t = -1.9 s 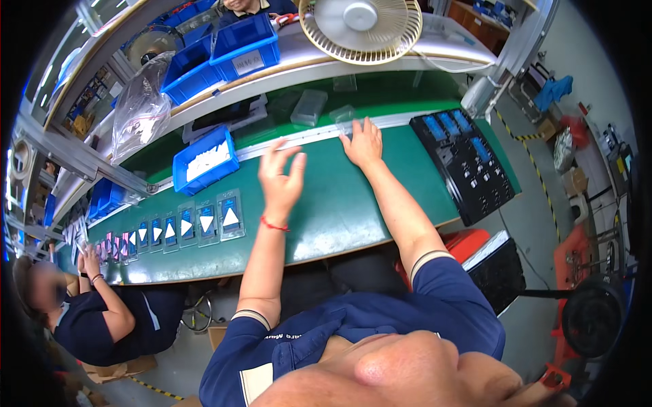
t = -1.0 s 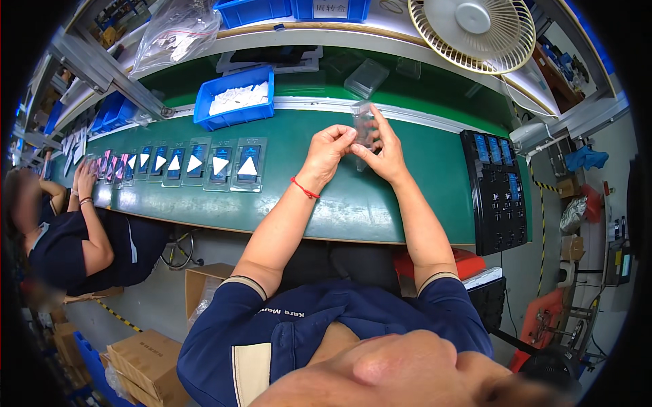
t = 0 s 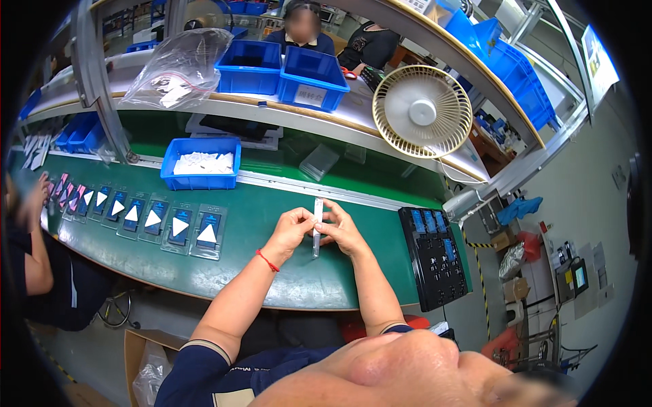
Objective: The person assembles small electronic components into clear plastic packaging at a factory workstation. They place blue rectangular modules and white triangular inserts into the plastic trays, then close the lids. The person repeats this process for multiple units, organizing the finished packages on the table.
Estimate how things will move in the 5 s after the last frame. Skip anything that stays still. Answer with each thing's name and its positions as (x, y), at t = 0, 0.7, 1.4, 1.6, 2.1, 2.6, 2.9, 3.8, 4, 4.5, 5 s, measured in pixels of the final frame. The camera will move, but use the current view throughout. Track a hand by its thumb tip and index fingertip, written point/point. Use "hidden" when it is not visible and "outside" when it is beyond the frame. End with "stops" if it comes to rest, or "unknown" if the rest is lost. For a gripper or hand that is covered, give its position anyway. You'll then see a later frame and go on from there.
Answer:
clear plastic tray: (318, 226) (357, 227) hidden hidden hidden (373, 253) stops
clear plastic tray: (317, 226) (312, 225) (319, 231) (322, 229) (333, 226) (336, 226) (345, 231) stops
clear plastic tray: (317, 226) (313, 225) (321, 232) (323, 230) (306, 223) (306, 235) (307, 231) (312, 230) (312, 228) (306, 232) (303, 234)
clear plastic tray: hidden hidden hidden hidden hidden hidden hidden (266, 197) (267, 212) (273, 217) (275, 227)
left hand: (315, 219)/(314, 222) (309, 212)/(309, 218) (317, 219)/(316, 223) (317, 218)/(317, 223) (303, 211)/(302, 216) (295, 216)/(288, 205) (283, 205)/(277, 189) (278, 217)/(281, 206) (280, 226)/(277, 217) (287, 222)/(280, 207) (290, 235)/(291, 216)
right hand: (315, 223)/(320, 199) (346, 221)/(367, 203) (316, 224)/(318, 202) (319, 224)/(320, 203) (322, 221)/(342, 201) (313, 230)/(331, 205) (294, 265)/(293, 225) (301, 259)/(297, 225) (300, 259)/(297, 225) (294, 261)/(297, 221) (294, 266)/(295, 222)

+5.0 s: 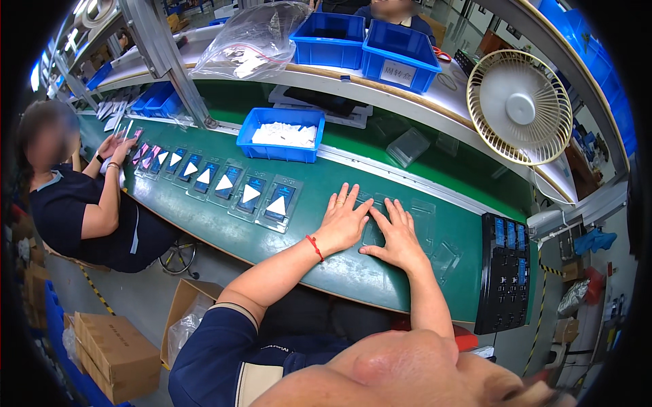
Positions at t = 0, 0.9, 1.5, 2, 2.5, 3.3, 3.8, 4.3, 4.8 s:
clear plastic tray: (445, 259) (445, 259) (448, 237) (436, 226) (437, 243) stops
blue rectangular module: (522, 237) (522, 237) (522, 237) (522, 237) (522, 237) (522, 237) (524, 231) (522, 227) (515, 225)
blue rectangular module: (522, 272) (522, 272) (522, 272) (522, 272) (522, 272) (532, 250) (520, 228) (519, 225) (513, 224)
left hand: (366, 219)/(370, 200) (361, 212)/(359, 193) (376, 248)/(382, 216) (372, 246)/(375, 215) (368, 224)/(369, 199) (347, 195)/(346, 185) stops
right hand: (362, 253)/(373, 208) (394, 229)/(419, 199) (427, 255)/(455, 225) (403, 251)/(411, 234) (446, 262)/(463, 243) (528, 252)/(531, 257) (512, 233)/(524, 231) (509, 227)/(521, 231) (506, 231)/(514, 231)

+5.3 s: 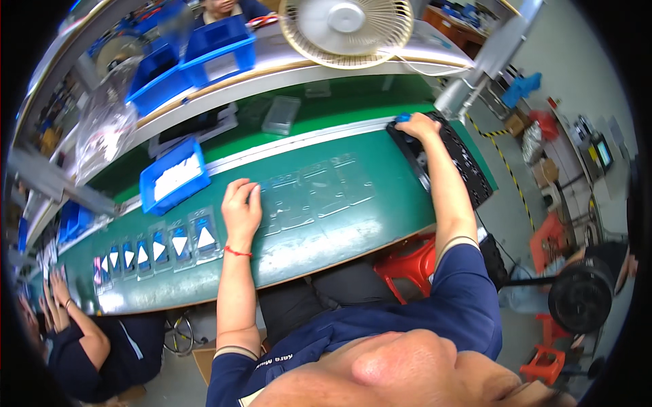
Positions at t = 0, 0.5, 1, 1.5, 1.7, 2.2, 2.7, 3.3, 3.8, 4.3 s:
clear plastic tray: (265, 209) (265, 209) (265, 209) (265, 209) (265, 209) (265, 209) (265, 209) (265, 209) (223, 171) (239, 187)
blue rectangular module: (403, 119) (404, 119) (301, 194) (262, 241) (259, 226) (273, 189) (288, 205) stops
blue rectangular module: (403, 119) (404, 118) (302, 193) (254, 246) (249, 234) (243, 219) (243, 219) (249, 213) (240, 160) (240, 184)
blue rectangular module: (403, 119) (402, 119) (299, 196) (246, 249) (236, 247) (236, 246) (236, 243) (222, 231) (224, 221) (221, 221)
blue rectangular module: (403, 121) (404, 119) (301, 194) (245, 250) (235, 249) (235, 247) (234, 245) (217, 235) (221, 224) (219, 224)
left hand: (256, 188)/(254, 185) (259, 186)/(258, 185) (309, 214)/(308, 183) (271, 245)/(266, 228) (256, 245)/(250, 227) (254, 238)/(247, 229) (252, 240)/(241, 228) (237, 229)/(226, 218) (242, 220)/(231, 209) (241, 220)/(229, 208)
right hand: (397, 128)/(411, 124) (402, 127)/(413, 120) (293, 189)/(298, 181) (265, 231)/(260, 219) (266, 211)/(259, 196) (279, 175)/(274, 162) (294, 195)/(297, 179) (252, 199)/(256, 189) (248, 140)/(248, 135) (245, 174)/(247, 163)

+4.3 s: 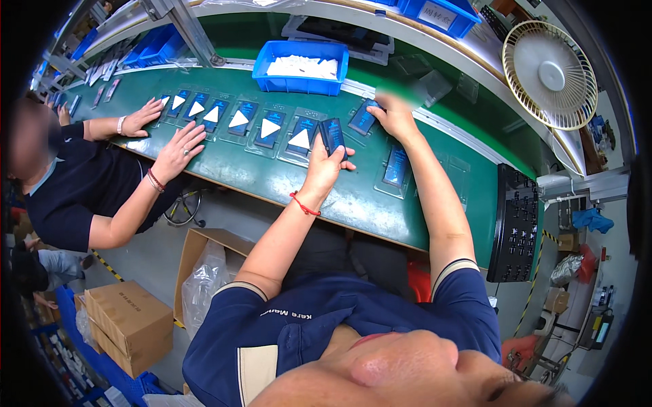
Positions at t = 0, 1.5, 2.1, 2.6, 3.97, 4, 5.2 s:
clear plastic tray: (458, 178) (458, 178) hidden hidden hidden hidden (440, 200)
clear plastic tray: (362, 118) (364, 135) stops
blue rectangular module: (364, 116) (364, 133) stops
blue rectangular module: (333, 135) (362, 158) (389, 166) (393, 175) (430, 175) (431, 175) (427, 165)
blue rectangular module: (328, 136) (342, 156) (374, 163) (376, 170) (406, 187) (406, 186) (444, 192)
left hand: (343, 146)/(339, 128) (363, 167)/(358, 154) (386, 175)/(382, 161) (392, 185)/(387, 164) (408, 201)/(406, 178) (408, 201)/(403, 176) (421, 200)/(426, 177)
right hand: (368, 110)/(375, 102) (395, 175)/(398, 175) (389, 186)/(398, 165) (409, 174)/(407, 160) (427, 172)/(434, 162) (427, 171)/(435, 160) (434, 198)/(452, 183)

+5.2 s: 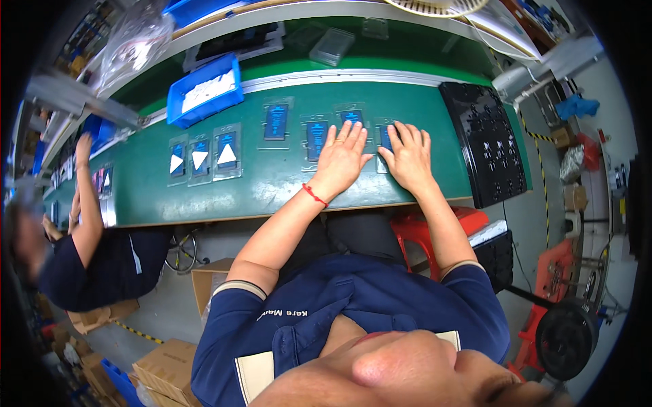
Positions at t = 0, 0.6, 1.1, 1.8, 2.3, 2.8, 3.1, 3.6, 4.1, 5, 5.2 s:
clear plastic tray: (387, 148) (371, 130) (346, 134) stops
clear plastic tray: (351, 124) (305, 145) stops
clear plastic tray: (316, 142) (306, 142) (274, 157) stops
clear plastic tray: (275, 123) (268, 123) (256, 132) (241, 144) stops
blue rectangular module: (317, 140) (305, 140) (274, 155) stops
blue rectangular module: (275, 121) (269, 120) (257, 129) (241, 141) stops
blue rectangular module: (351, 120) (306, 143) stops
blue rectangular module: (387, 138) (370, 125) (345, 131) stops
white triangular insert: hidden hidden hidden hidden (199, 74) (242, 134) (241, 146) stops
white triangular insert: hidden hidden hidden hidden (207, 73) (240, 153) (246, 150) (280, 148) stops
white triangular insert: hidden hidden hidden hidden hidden hidden hidden hidden hidden (213, 75) (276, 96)
white triangular insert: hidden hidden hidden hidden hidden hidden hidden hidden hidden (213, 75) (271, 93)
white triangular insert: hidden hidden hidden hidden hidden hidden hidden hidden hidden (212, 81) (272, 108)
left hand: (369, 156)/(364, 131) (319, 154)/(302, 122) (264, 134)/(255, 114) (228, 86)/(226, 82) (199, 77)/(202, 76) (228, 158)/(229, 152) (232, 155)/(231, 154) (216, 85)/(213, 83) (217, 84)/(221, 81) (208, 74)/(207, 76) (267, 97)/(266, 94)
right hand: (381, 148)/(393, 125) (353, 172)/(345, 134) (327, 178)/(321, 141) (327, 179)/(320, 144) (323, 162)/(323, 121) (242, 129)/(244, 128) (244, 142)/(241, 130) (276, 163)/(275, 151) (278, 159)/(276, 146) (276, 145)/(277, 130) (287, 111)/(291, 99)

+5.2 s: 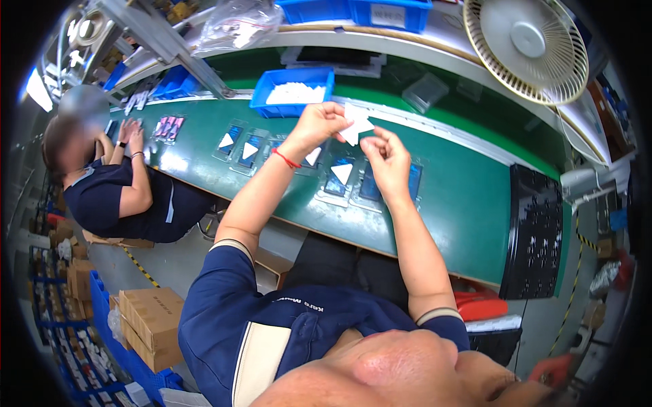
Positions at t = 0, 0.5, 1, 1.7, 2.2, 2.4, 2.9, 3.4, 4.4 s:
clear plastic tray: (414, 184) (414, 184) (414, 184) (384, 177) (344, 164) (328, 159) (293, 150) stops
clear plastic tray: (370, 185) (370, 185) (370, 185) (346, 176) (276, 154) (263, 149) stops
clear plastic tray: (339, 178) (339, 178) (339, 178) (339, 178) (339, 178) (339, 178) (234, 148) stops
clear plastic tray: (311, 159) (311, 159) (311, 159) (294, 148) (244, 133) (231, 134) (222, 137) stops
blue rectangular module: (339, 176) (339, 176) (339, 176) (339, 176) (339, 176) (339, 176) (234, 147) stops
blue rectangular module: (311, 158) hidden hidden (296, 146) (246, 131) (232, 132) (222, 135) stops
blue rectangular module: (370, 183) (370, 183) (370, 183) (346, 175) (275, 153) (262, 148) stops
blue rectangular module: (414, 182) (414, 182) (414, 182) (384, 176) (343, 163) (327, 158) (293, 149) stops
white triangular insert: (313, 157) hidden hidden (297, 151) (245, 136) (230, 137) (220, 139) stops
white triangular insert: (342, 173) (342, 173) (342, 173) (342, 173) (342, 173) (342, 173) (245, 144) (237, 148) (237, 148)
white triangular insert: (358, 122) (368, 149) (377, 176) (354, 171) (281, 149) (266, 144) stops
white triangular insert: (354, 118) (346, 128) (410, 152) hidden hidden hidden (299, 145) (298, 147) (295, 150)
white triangular insert: (350, 132) (345, 146) (352, 136) hidden hidden hidden hidden hidden hidden
clear tray with module and insert: (273, 152) (273, 152) (273, 152) (263, 154) (222, 134) (211, 133) (204, 137) stops
clear tray with module and insert: (250, 151) (250, 151) (250, 151) (240, 149) (204, 134) (195, 132) stops
clear tray with module and insert: (228, 140) (228, 140) (228, 140) (228, 140) (186, 137) (179, 138) stops
left hand: (349, 121)/(349, 117) (344, 135)/(344, 130) (347, 131)/(353, 117) (295, 161)/(274, 145) (240, 144)/(229, 130) (227, 143)/(215, 130) (237, 141)/(215, 143) (285, 180)/(278, 183) (400, 162)/(403, 141)
right hand: (363, 141)/(371, 131) (371, 164)/(377, 160) (415, 152)/(414, 146) (366, 210)/(362, 173) (289, 178)/(292, 150) (274, 171)/(277, 144) (286, 152)/(292, 128) (408, 160)/(413, 150) (424, 173)/(424, 172)

